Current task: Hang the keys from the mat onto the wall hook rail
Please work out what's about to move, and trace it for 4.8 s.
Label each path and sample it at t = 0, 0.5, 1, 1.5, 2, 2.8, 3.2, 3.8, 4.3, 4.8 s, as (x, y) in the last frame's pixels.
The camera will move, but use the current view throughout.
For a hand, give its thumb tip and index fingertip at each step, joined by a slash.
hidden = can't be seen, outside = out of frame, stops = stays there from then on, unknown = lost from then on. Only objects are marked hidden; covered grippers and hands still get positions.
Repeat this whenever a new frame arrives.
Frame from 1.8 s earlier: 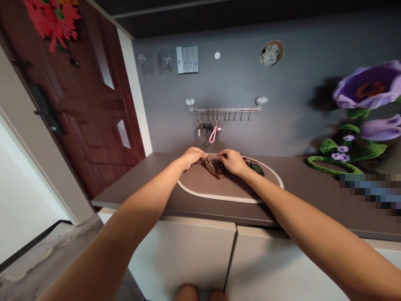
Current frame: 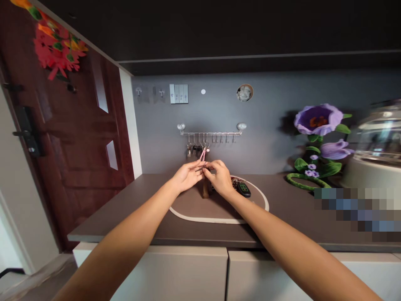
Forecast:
keys with tan strap: (206, 184) (208, 180) (211, 168) (213, 154) stops
keys with dark brown leather strap: (212, 190) (212, 190) (212, 190) (212, 190) (212, 190) (212, 190) (210, 186) (211, 184) (211, 183) (202, 177)
left hand: (200, 161)/(206, 162) (199, 160)/(205, 162) (198, 162)/(201, 161) (202, 170)/(204, 170) (203, 172)/(205, 173) (208, 179)/(207, 177) (214, 186)/(211, 186) (205, 186)/(205, 189) (206, 180)/(203, 184) (198, 166)/(202, 169)
right hand: (206, 169)/(205, 167) (210, 166)/(207, 166) (212, 156)/(211, 159) (214, 143)/(214, 143) (215, 146)/(214, 146) (219, 155)/(219, 152) (220, 167)/(218, 163) (217, 174)/(214, 173) stops

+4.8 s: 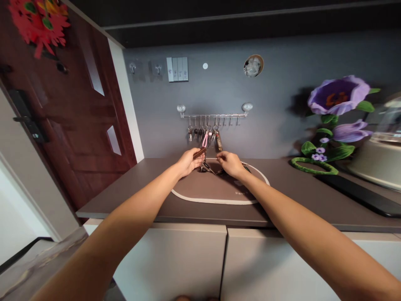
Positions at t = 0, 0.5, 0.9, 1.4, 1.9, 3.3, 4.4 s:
keys with dark brown leather strap: (204, 161) (203, 151) (206, 152) (213, 151) (219, 155) hidden (221, 140)
left hand: (200, 150)/(205, 152) (194, 142)/(204, 143) (194, 142)/(203, 143) (201, 152)/(205, 153) (216, 164)/(215, 167) (208, 160)/(209, 166) (208, 160)/(210, 165)
right hand: (218, 159)/(214, 157) (211, 155)/(211, 155) (213, 154)/(214, 155) (224, 145)/(224, 148) (226, 144)/(224, 146) unknown

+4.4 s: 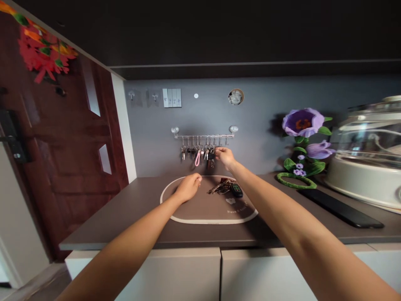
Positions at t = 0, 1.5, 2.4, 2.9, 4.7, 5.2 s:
black-headed key on ring: (216, 189) (214, 190) (207, 183) (206, 179) (217, 173) (217, 174)
left hand: (200, 179)/(202, 183) (209, 191)/(211, 192) (200, 175)/(202, 179) (199, 168)/(200, 172) (208, 176)/(208, 181) (210, 178)/(209, 184)
right hand: (215, 151)/(215, 150) (227, 173)/(222, 170) (228, 174)/(222, 171) (223, 175)/(218, 171) (220, 170)/(219, 171) (222, 167)/(222, 168)

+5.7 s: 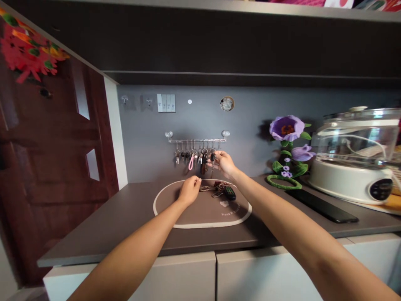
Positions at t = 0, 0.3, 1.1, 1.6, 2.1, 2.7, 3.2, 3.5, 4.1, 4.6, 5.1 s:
keys with black-green remote and cord: (227, 191) (227, 191) (227, 191) (227, 191) (227, 191) (221, 190) (215, 192) (210, 190) (204, 184) (207, 182) (209, 182)
left hand: (200, 179)/(200, 186) (200, 179)/(200, 186) (200, 179)/(200, 185) (200, 180)/(201, 183) (204, 188)/(204, 182) (202, 182)/(202, 186) (195, 168)/(197, 173) (192, 167)/(194, 167) (188, 162)/(191, 162) (187, 161)/(189, 162) (194, 175)/(195, 175)
right hand: (215, 154)/(215, 154) (212, 150)/(212, 149) (212, 153)/(211, 153) (213, 154)/(212, 154) (220, 167)/(219, 166) (222, 171)/(219, 170) (219, 173)/(215, 172) (214, 176)/(212, 174) (206, 179)/(207, 180) (209, 175)/(208, 177) (215, 170)/(214, 174)

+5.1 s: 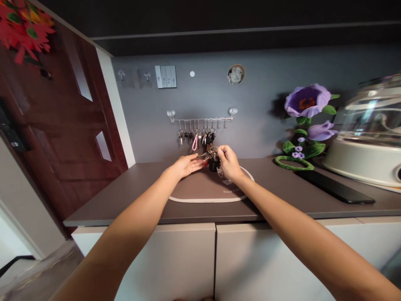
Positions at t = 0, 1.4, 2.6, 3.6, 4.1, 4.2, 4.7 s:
keys with black-green remote and cord: (213, 161) (223, 139) (220, 142) stops
left hand: (198, 154)/(199, 155) (205, 162)/(206, 165) unknown
right hand: (219, 150)/(218, 154) (226, 124)/(224, 128) (223, 129)/(221, 132) (221, 156)/(220, 156) (220, 165)/(216, 165) stops

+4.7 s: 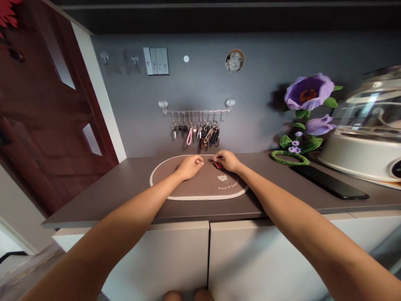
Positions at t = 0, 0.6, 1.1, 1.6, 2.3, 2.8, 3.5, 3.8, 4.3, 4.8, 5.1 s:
key with red tag: (217, 164) (213, 160) (219, 148) (231, 131) (228, 125) (226, 128) (222, 129) stops
left hand: (203, 163)/(203, 162) (203, 163)/(204, 162) (203, 163)/(204, 162) (204, 164)/(205, 163) (204, 164)/(205, 166) (205, 164)/(205, 166) (202, 161)/(202, 158) (199, 148)/(187, 128) (181, 186)/(164, 148) (180, 146)/(166, 132) (186, 127)/(182, 127)
right hand: (214, 159)/(214, 161) (213, 153)/(215, 154) (222, 142)/(222, 143) (229, 127)/(230, 124) (227, 123)/(226, 119) (225, 126)/(225, 123) (231, 136)/(231, 134) (222, 137)/(225, 126) (213, 180)/(228, 144) (217, 151)/(223, 136) (219, 127)/(224, 127)

